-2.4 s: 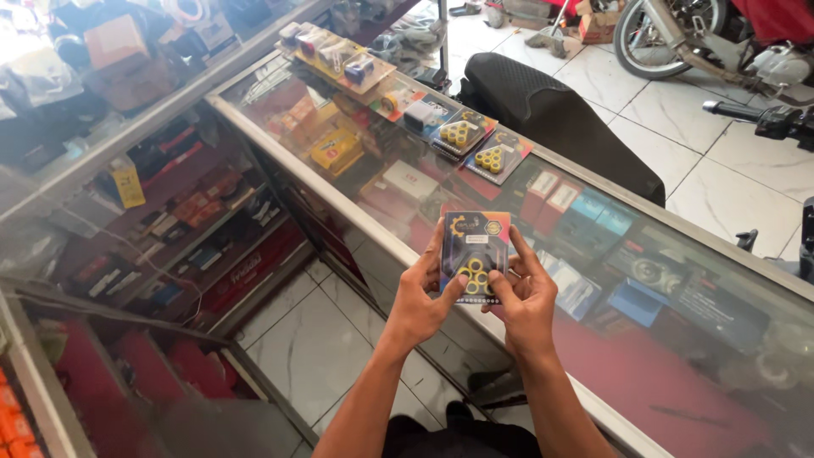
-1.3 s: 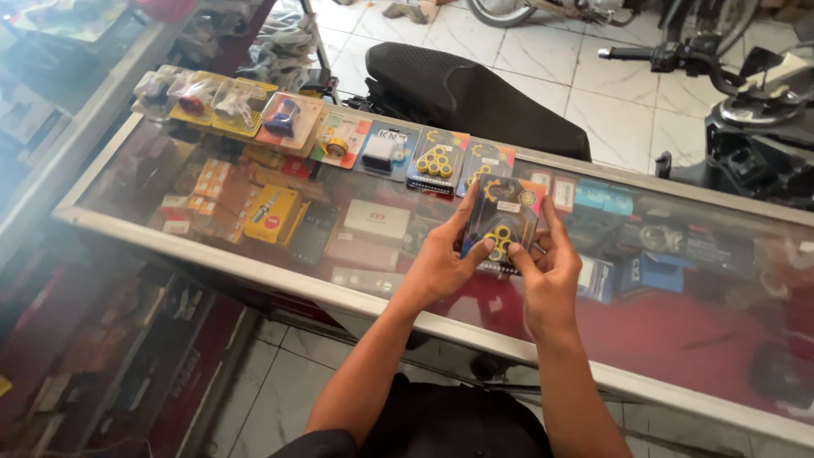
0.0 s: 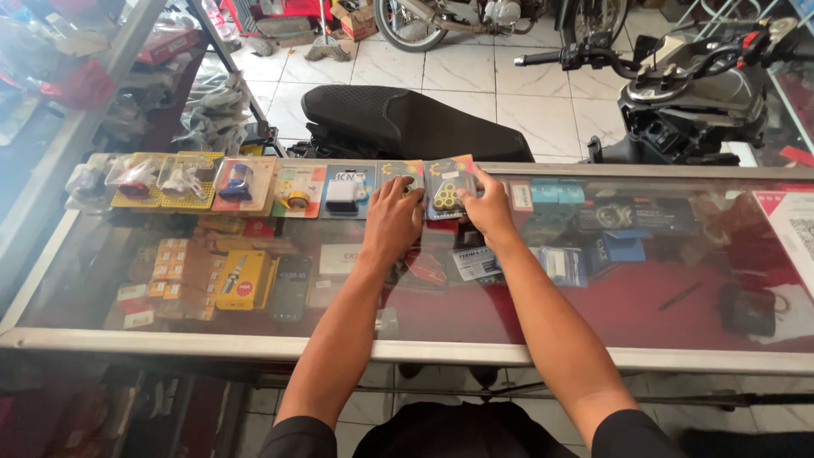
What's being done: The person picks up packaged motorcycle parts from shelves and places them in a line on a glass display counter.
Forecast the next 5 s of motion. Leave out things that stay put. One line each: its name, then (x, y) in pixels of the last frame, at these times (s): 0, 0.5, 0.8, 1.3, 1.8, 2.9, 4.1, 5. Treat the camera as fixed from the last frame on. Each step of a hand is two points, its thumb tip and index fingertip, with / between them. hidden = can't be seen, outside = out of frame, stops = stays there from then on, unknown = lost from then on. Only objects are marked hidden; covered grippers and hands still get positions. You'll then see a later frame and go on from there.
blister pack of yellow rollers with orange corner: (448, 188) (440, 191) (446, 198) (453, 199) (441, 221) (327, 246) hidden hidden
left hand: (420, 207)/(422, 190) (418, 210)/(417, 196) (421, 215)/(416, 196) (422, 219)/(424, 204) (414, 247)/(414, 230) (602, 371)/(632, 333) outside unknown
right hand: (459, 192)/(468, 166) (449, 195)/(460, 175) (448, 211)/(456, 177) (456, 227)/(453, 194) (443, 256)/(438, 218) (617, 372)/(643, 320) outside unknown

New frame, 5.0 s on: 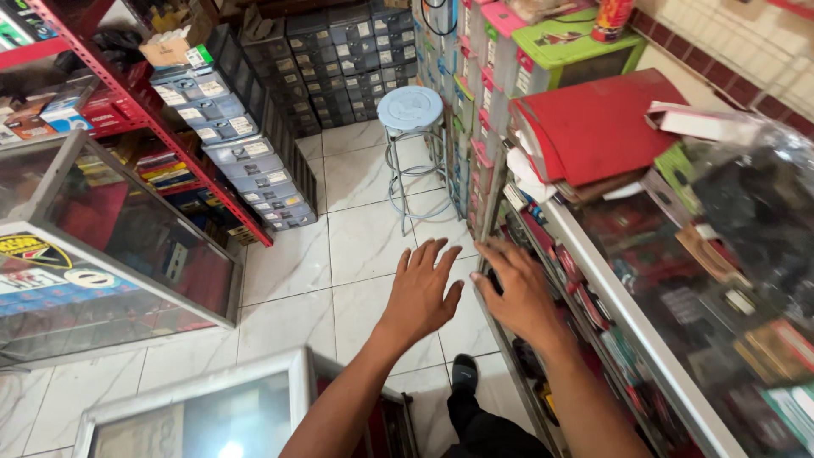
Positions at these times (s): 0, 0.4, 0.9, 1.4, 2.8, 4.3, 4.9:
left hand: (458, 285)/(456, 247) (464, 146)/(464, 113) (480, 29)/outside outside outside outside outside
right hand: (475, 276)/(479, 244) (489, 129)/(495, 102) outside outside outside outside outside

